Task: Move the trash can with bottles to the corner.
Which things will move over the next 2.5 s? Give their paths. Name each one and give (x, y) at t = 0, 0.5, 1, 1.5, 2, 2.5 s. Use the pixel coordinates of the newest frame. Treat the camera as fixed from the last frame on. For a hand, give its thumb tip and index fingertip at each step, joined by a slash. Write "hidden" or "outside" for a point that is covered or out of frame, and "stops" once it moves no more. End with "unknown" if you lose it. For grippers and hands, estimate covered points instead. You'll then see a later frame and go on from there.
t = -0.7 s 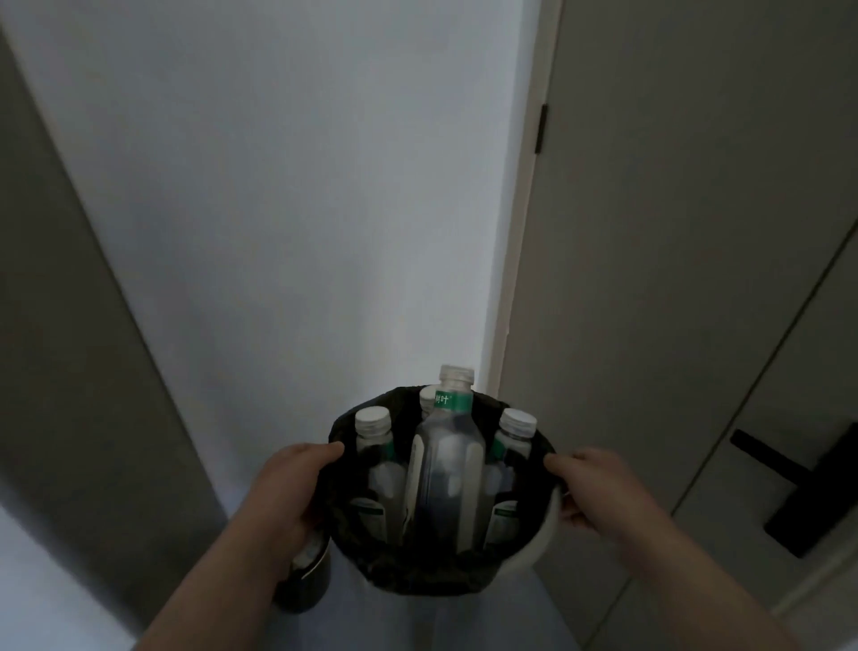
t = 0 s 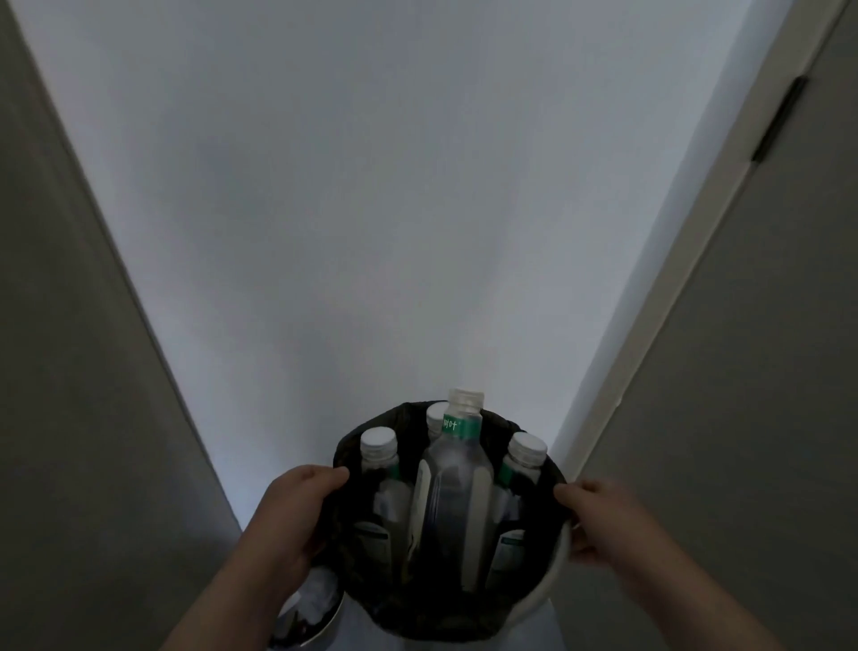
black-lined trash can filled with plastic bottles: (448, 517) (451, 438) (436, 480) (419, 540) (409, 554) (406, 556)
left hand: (348, 471)/(354, 475) (377, 411)/(383, 417) (383, 473)/(387, 482) (374, 539)/(373, 542) (366, 556)/(365, 560) (364, 561)/(363, 563)
right hand: (556, 495)/(551, 511) (527, 424)/(524, 435) (485, 459)/(488, 470) (461, 524)/(461, 528) (449, 542)/(449, 546) (444, 547)/(445, 553)

